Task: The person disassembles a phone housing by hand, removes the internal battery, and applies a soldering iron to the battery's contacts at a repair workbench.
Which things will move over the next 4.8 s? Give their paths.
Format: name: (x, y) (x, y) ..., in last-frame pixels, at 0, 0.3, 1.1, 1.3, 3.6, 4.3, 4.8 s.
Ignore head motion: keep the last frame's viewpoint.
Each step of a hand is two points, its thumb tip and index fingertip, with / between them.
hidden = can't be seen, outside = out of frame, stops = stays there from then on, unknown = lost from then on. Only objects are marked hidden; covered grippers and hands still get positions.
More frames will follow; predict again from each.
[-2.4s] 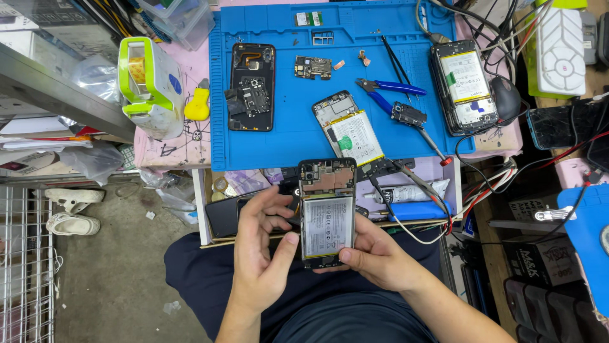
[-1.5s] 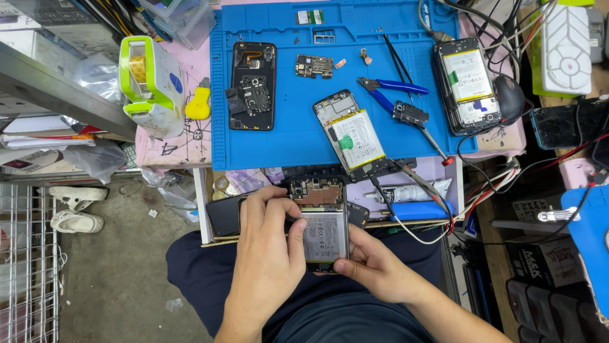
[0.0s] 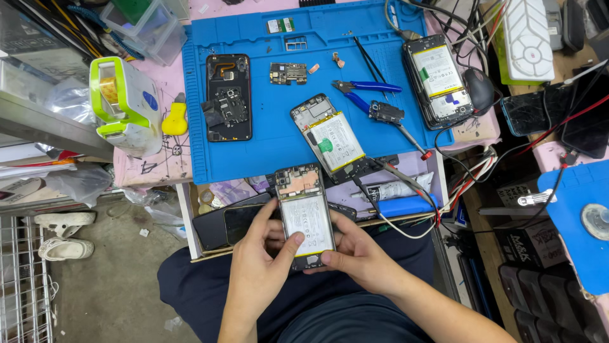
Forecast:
opened phone housing with copper-shielded board: (304, 216) (307, 208) (308, 200) (307, 195) (270, 124) (272, 198) (294, 201)
silver phone battery: (307, 225) (316, 220) (318, 216) (316, 214) hidden (275, 210) (296, 213)
left hand: (301, 237)/(277, 201) (314, 254)/(312, 213) (327, 263)/(328, 236) (327, 252)/(326, 235) (300, 174)/(306, 161) (278, 213)/(283, 185) (300, 218)/(303, 183)
right hand: (323, 255)/(314, 209) (333, 264)/(320, 204) (333, 268)/(318, 217) (338, 263)/(319, 212) outside outside outside

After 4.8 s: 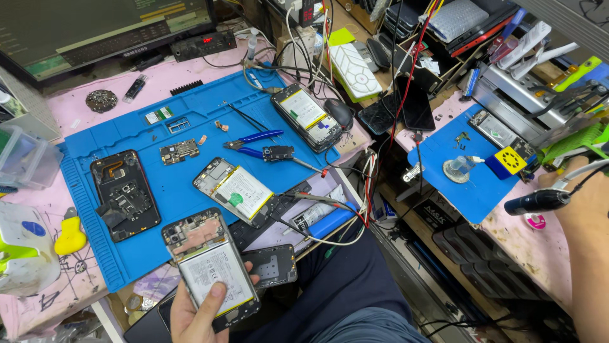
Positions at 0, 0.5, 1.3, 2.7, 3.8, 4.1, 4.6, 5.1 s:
opened phone housing with copper-shielded board: (210, 271) (213, 261) (215, 259) (224, 264) (216, 252) (202, 261) (166, 233) (168, 233)
silver phone battery: (216, 280) (222, 267) (225, 266) (233, 276) (254, 276) (269, 265) (276, 270) (275, 274)
yellow-handled pry tool: hidden (509, 280) (295, 255) (283, 261) (288, 282) (299, 271) (305, 274) (304, 274)
left hand: (220, 283)/(214, 251) (229, 273)/(223, 247) (235, 273)/(226, 251) (204, 282)/(227, 253) (215, 287)/(212, 259) (191, 267)/(175, 252) (162, 240)/(131, 232) (243, 255)/(240, 249)
right hand: (582, 244)/(590, 236) (516, 263)/(509, 248) (285, 261)/(283, 247) (279, 268)/(279, 257) (270, 279)/(268, 282) (283, 266)/(278, 268) (290, 268)/(284, 272) (288, 274)/(281, 274)

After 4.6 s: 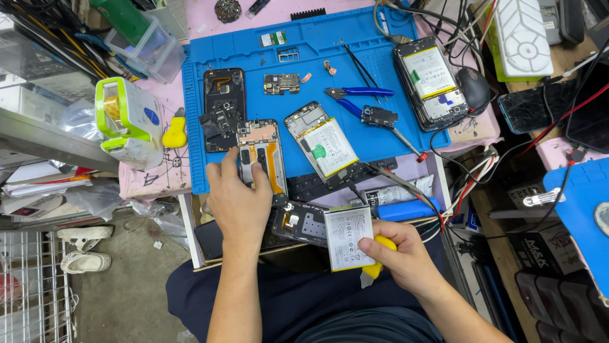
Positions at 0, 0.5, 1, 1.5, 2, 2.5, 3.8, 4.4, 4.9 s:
opened phone housing with copper-shielded board: (262, 160) (272, 149) stops
silver phone battery: (349, 238) (348, 243) (355, 255) (364, 267) (369, 284) (373, 262) (411, 199) (339, 217) (264, 212)
yellow-handled pry tool: (378, 257) (378, 258) (390, 262) (400, 274) (411, 284) (406, 270) (422, 231) (361, 242) (367, 161)
left hand: (256, 165)/(233, 147) (328, 217)/(326, 209) (331, 227)/(326, 227) (318, 217)/(321, 230) (321, 238)/(326, 250) (338, 156)/(341, 134) unknown
right hand: (364, 243)/(356, 243) (361, 250)/(353, 246) (369, 260)/(363, 259) (379, 268)/(368, 261) (388, 286)/(375, 282) (390, 268)/(381, 266) (424, 209)/(412, 207) (349, 225)/(342, 227) (362, 173)/(362, 151)

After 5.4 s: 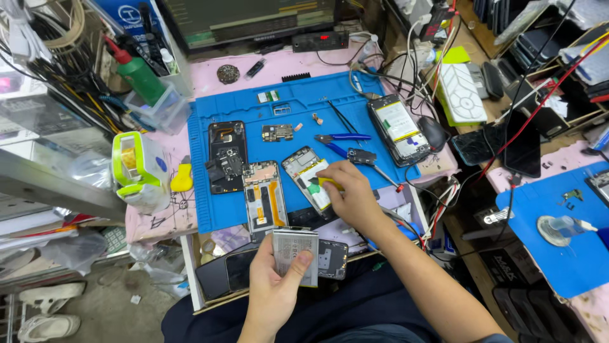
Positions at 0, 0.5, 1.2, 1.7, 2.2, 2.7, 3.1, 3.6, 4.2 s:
silver phone battery: (296, 257) (307, 237) (323, 231) (387, 235) (416, 261) (421, 264) (422, 264) (418, 261) (417, 260)
yellow-handled pry tool: (325, 182) (338, 178) stops
white charging cable: hidden hidden hidden hidden hidden hidden hidden (392, 63) (412, 49)
left hand: (306, 253)/(300, 238) (297, 237)/(300, 234) (319, 239)/(313, 225) (363, 208)/(359, 189) (369, 102)/(381, 93) (379, 96)/(386, 90) (394, 89)/(402, 83) (393, 73)/(390, 63) (406, 55)/(407, 47)
right hand: (325, 185)/(318, 175) (333, 217)/(327, 214) (337, 229)/(332, 229) (401, 230)/(393, 234) (427, 252)/(415, 253) (433, 255)/(421, 257) (433, 257)/(422, 258) (428, 253)/(419, 256) (428, 252)/(419, 254)

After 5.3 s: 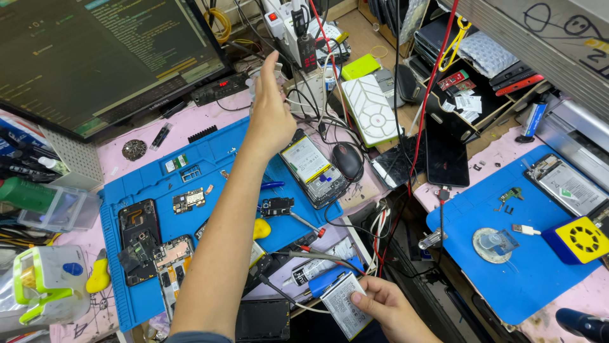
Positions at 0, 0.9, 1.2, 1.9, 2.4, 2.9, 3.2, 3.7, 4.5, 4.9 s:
silver phone battery: (347, 305) (350, 305) (350, 304) (348, 304) (351, 306) (347, 309) (329, 342) outside outside outside
white charging cable: (278, 68) (266, 69) (285, 59) (290, 55) (271, 70) (253, 86) (242, 95) stops
left hand: (279, 112)/(279, 51) (269, 73)/(266, 50) (284, 67)/(281, 51) (285, 63)/(292, 48) (289, 57)/(318, 32) (305, 98)/(306, 75) (315, 342)/(310, 312) outside outside outside
right hand: (354, 294)/(349, 297) (356, 296)/(352, 299) (357, 294)/(353, 298) (354, 295)/(351, 299) (355, 295)/(350, 299) (357, 308)/(348, 304) outside/(331, 331) (397, 277)/(394, 264) (402, 279)/(395, 266) (397, 271)/(394, 266)

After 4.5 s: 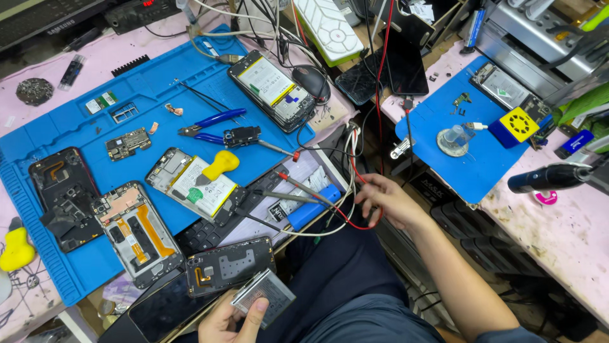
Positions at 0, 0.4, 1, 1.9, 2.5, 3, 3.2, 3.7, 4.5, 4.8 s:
silver phone battery: (264, 298) (265, 301) (272, 305) (283, 292) (288, 296) (350, 297) (349, 298) (356, 291) (348, 300) (344, 295)
test lead with green tip: hidden hidden hidden hidden (367, 228) (362, 253) (361, 252) stops
dark test lead with metal tip: hidden hidden hidden hidden (383, 246) (374, 271) (374, 244) (369, 234) (368, 229) (373, 235)
left hand: (263, 301)/(257, 285) (263, 302)/(259, 289) (269, 304)/(265, 296) (281, 293)/(276, 286) (286, 297)/(280, 280) (349, 258)/(351, 251) (360, 259)/(356, 257) (367, 257)/(361, 260) (361, 264)/(358, 270) (351, 260)/(339, 267)
right hand: (367, 186)/(358, 180) (358, 188)/(355, 185) (366, 170)/(366, 166) (360, 200)/(359, 195) (388, 214)/(368, 199) (371, 253)/(355, 221) (366, 244)/(359, 239) (362, 245)/(361, 245) (371, 238)/(368, 240) (379, 236)/(378, 243)

